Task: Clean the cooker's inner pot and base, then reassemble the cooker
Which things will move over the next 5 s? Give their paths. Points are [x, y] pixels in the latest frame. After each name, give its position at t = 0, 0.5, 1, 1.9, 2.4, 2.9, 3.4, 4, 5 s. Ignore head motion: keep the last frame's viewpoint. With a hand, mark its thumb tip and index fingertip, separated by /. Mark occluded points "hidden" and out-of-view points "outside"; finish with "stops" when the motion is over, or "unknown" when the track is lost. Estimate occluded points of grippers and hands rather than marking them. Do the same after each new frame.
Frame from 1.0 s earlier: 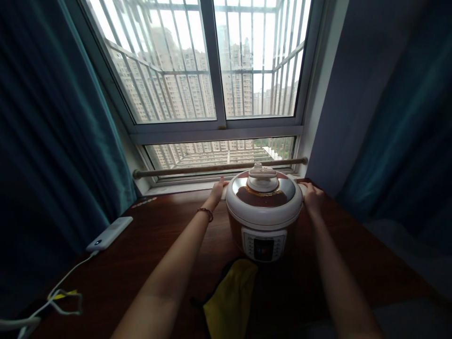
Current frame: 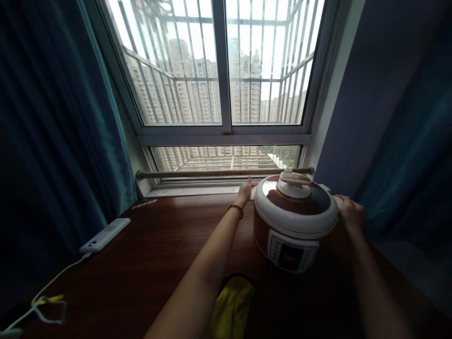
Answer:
brown and white electric cooker: [292, 222] [298, 223] [313, 221] [318, 220] stops
yellow cloth with black trim: [233, 308] [233, 308] [233, 308] [233, 308] [229, 322] [224, 338] [223, 337] outside outside
right hand: [344, 198]/[335, 196] [354, 206]/[346, 203] [347, 192]/[341, 189] [351, 186]/[342, 186] unknown

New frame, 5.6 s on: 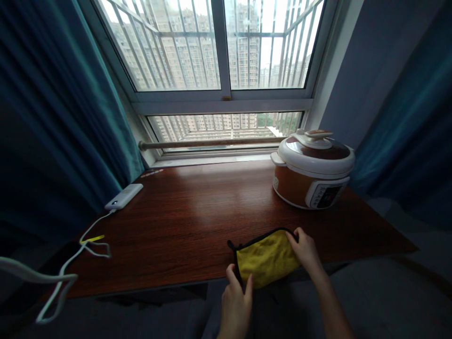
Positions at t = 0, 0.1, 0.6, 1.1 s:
yellow cloth with black trim: [267, 258] [268, 259] [282, 245] [288, 243]
left hand: [246, 275]/[236, 266] [248, 279]/[237, 267] [256, 259]/[253, 241] [272, 278]/[268, 248]
right hand: [288, 233]/[293, 238] [289, 232]/[294, 236] [306, 223]/[309, 218] [277, 247]/[291, 233]

